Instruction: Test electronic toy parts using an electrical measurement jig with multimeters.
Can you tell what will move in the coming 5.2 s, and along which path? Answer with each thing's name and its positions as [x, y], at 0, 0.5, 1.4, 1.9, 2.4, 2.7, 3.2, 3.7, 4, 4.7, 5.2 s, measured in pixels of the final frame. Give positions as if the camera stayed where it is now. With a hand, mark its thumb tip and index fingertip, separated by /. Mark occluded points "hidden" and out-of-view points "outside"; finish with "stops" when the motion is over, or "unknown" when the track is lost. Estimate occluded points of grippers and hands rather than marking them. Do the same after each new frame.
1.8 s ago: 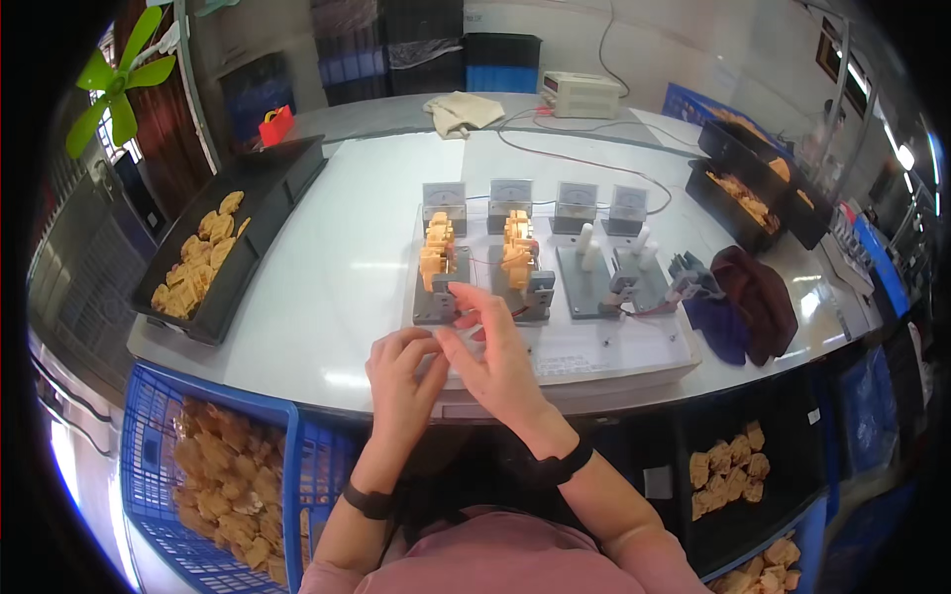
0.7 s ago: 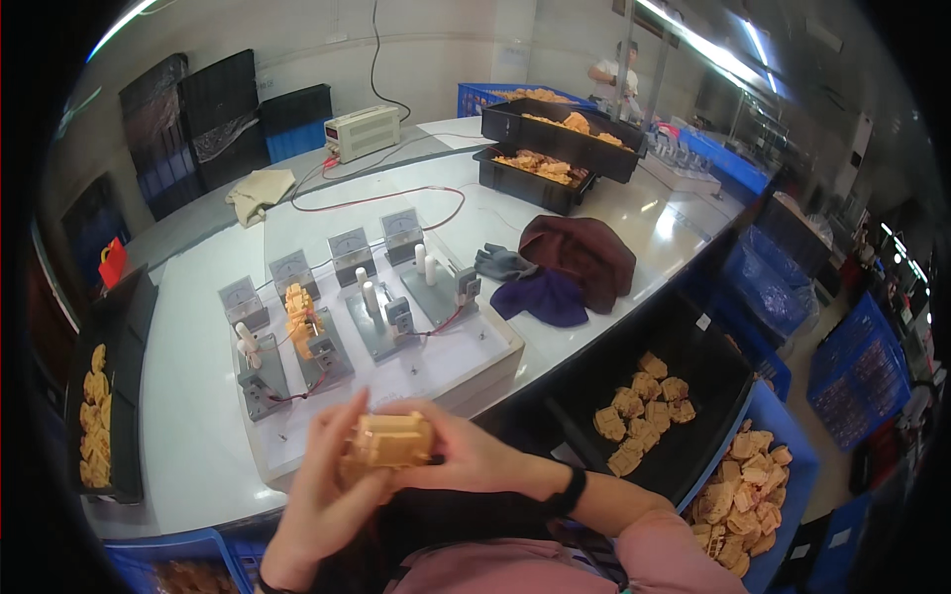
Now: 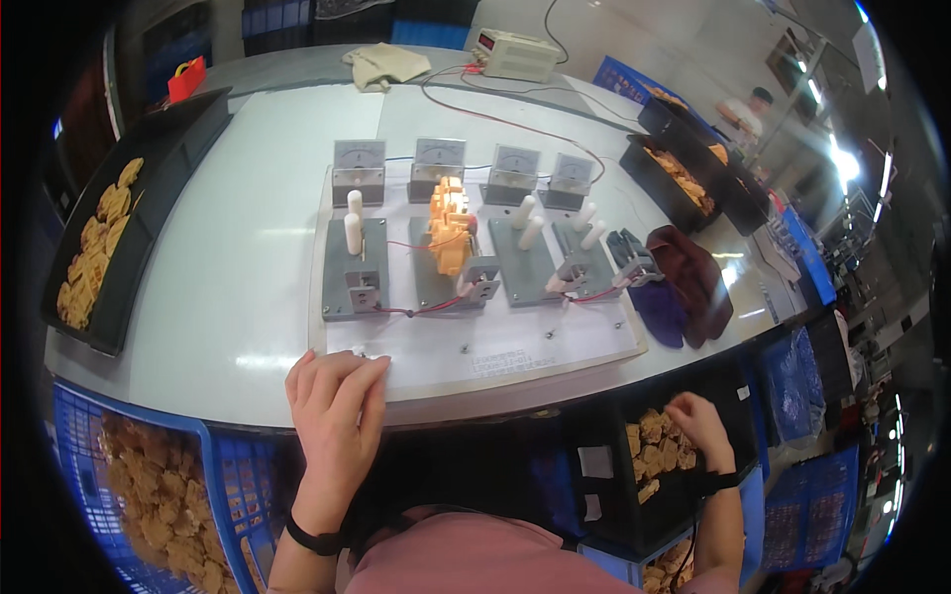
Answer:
right hand: [668, 410]/[672, 407] [504, 352]/[504, 330] [476, 350]/[480, 344] [473, 351]/[478, 343] [471, 356]/[476, 348] [471, 356]/[477, 348] [468, 357]/[473, 347] [460, 355]/[472, 348] [459, 358]/[472, 349] [466, 353]/[474, 350] [465, 352]/[474, 349]

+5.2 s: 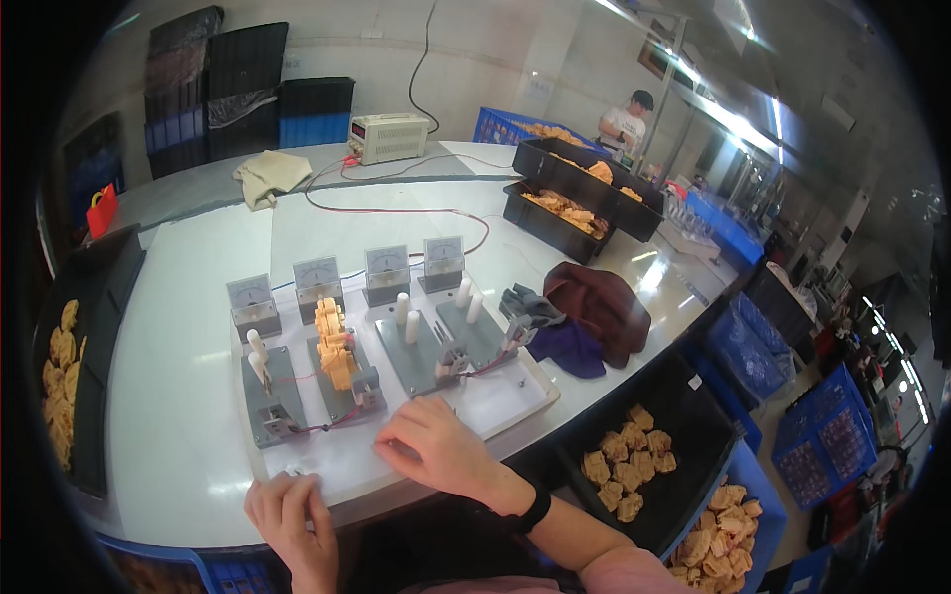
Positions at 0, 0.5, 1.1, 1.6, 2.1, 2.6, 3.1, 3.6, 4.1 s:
right hand: [384, 448]/[390, 443] [383, 446]/[388, 441] [382, 447]/[390, 442] [383, 447]/[390, 443] [383, 447]/[390, 443] [386, 448]/[389, 438] [360, 456]/[379, 383] [337, 440]/[365, 361] [342, 443]/[367, 362]

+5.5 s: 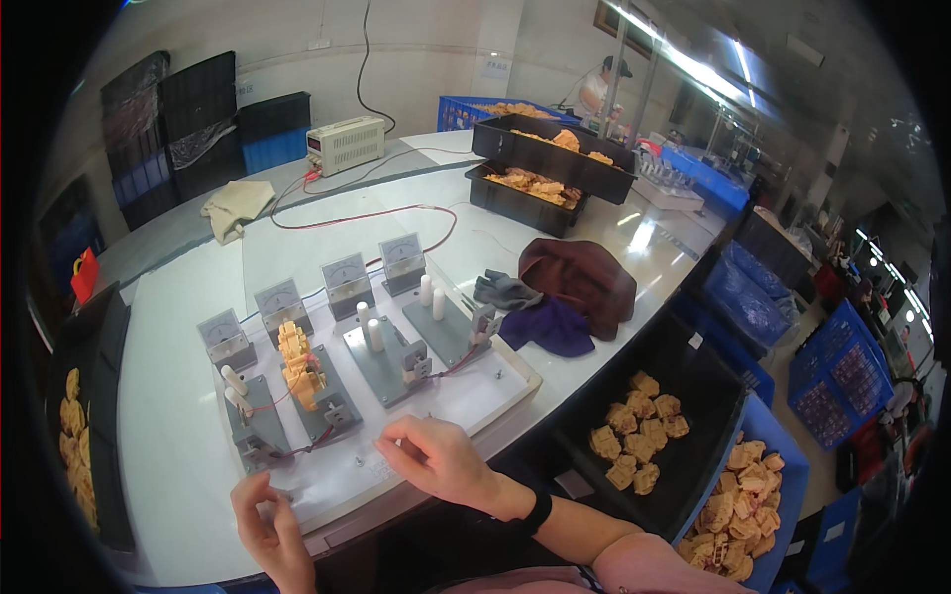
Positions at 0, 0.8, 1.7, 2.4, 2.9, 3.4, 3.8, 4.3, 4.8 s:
left hand: [280, 504]/[259, 475] [272, 506]/[261, 483] [274, 508]/[269, 487] [273, 505]/[273, 487] [275, 504]/[275, 491] stops

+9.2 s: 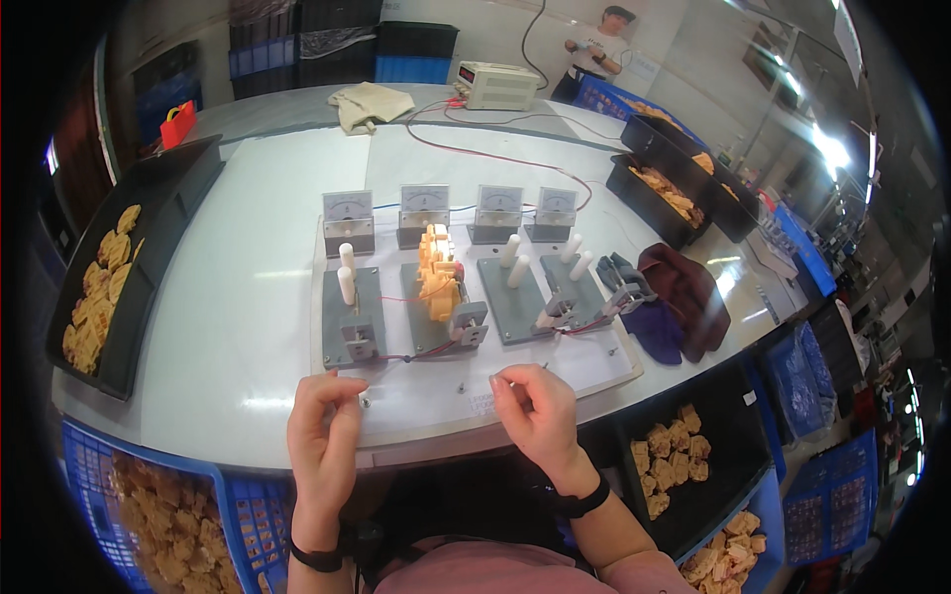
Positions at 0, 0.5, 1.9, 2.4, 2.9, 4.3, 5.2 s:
left hand: [350, 405]/[357, 394] [352, 401]/[358, 390] [354, 399]/[362, 379] [354, 402]/[362, 375] [344, 418]/[348, 387] [382, 413]/[379, 369] [479, 384]/[427, 306]
right hand: [494, 383]/[501, 380] [491, 384]/[500, 382] [487, 390]/[495, 390] [489, 387]/[493, 372] [465, 393]/[469, 385] [465, 389]/[472, 384] [481, 385]/[484, 374]

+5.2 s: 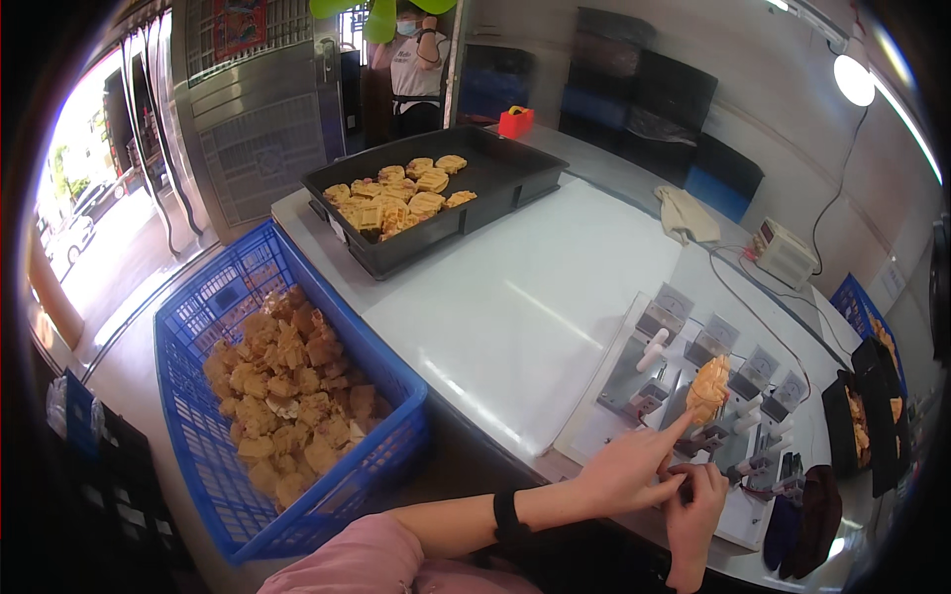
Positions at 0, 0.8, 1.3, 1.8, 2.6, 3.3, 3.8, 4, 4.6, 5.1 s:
tan plastic toy gearbox: [709, 389] [709, 389] [709, 389] [709, 389] [709, 389] [709, 389] [693, 385] [681, 370] [734, 571] hidden
left hand: [674, 480]/[685, 406] [677, 478]/[689, 407] [679, 476]/[690, 407] [678, 474]/[692, 405] [679, 472]/[691, 405] [671, 478]/[688, 409] [724, 380]/[711, 334] [702, 373]/[688, 368] [720, 593]/[769, 537] [670, 561]/[713, 506]
right hand: [667, 484]/[675, 477] [669, 479]/[680, 479] [672, 479]/[682, 480] [679, 477]/[688, 472] [676, 476]/[689, 463] [694, 475]/[704, 466] [675, 452]/[695, 432] [668, 448]/[692, 430] [720, 589]/[724, 560] unknown

